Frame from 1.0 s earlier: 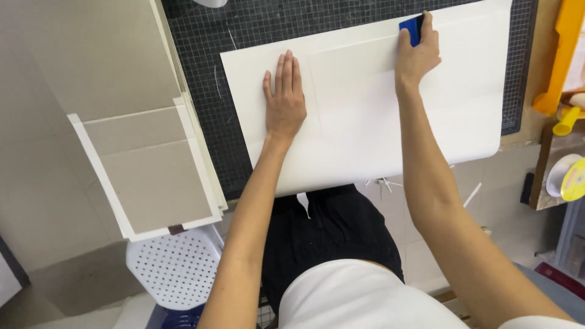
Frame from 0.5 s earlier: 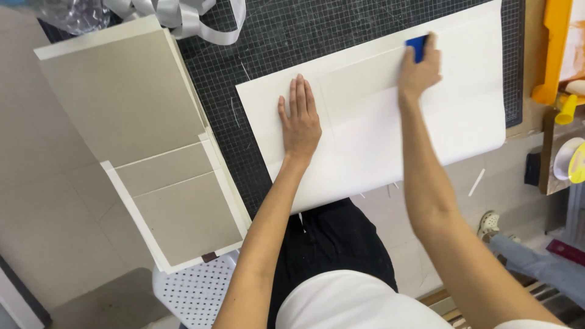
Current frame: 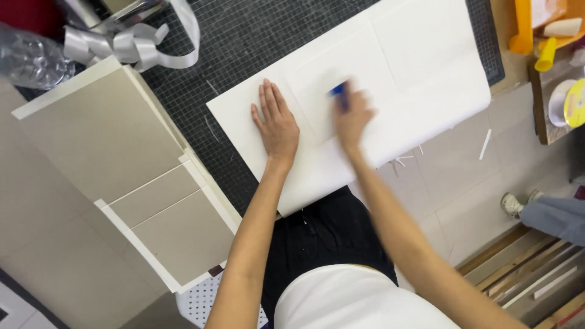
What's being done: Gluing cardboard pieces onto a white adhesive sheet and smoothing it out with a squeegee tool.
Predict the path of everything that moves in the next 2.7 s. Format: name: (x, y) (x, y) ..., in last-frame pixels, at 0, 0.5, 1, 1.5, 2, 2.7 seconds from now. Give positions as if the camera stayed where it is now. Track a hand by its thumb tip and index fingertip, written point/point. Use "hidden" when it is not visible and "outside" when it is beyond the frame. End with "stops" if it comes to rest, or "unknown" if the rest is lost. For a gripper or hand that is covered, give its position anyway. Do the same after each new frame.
blue squeegee: (341, 95) (384, 105) (399, 80) (381, 31) outside (544, 5)
large white adhesive sheet: (352, 97) (352, 97) (352, 97) (352, 97) (352, 97) (372, 100)
left hand: (281, 109)/(274, 83) (312, 108)/(301, 80) (316, 107)/(302, 78) (316, 107)/(303, 78) (312, 107)/(302, 82) (386, 125)/(376, 110)
right hand: (341, 97)/(352, 79) (373, 106)/(384, 88) (390, 83)/(393, 71) (374, 36)/(373, 22) outside (513, 69)/(497, 60)

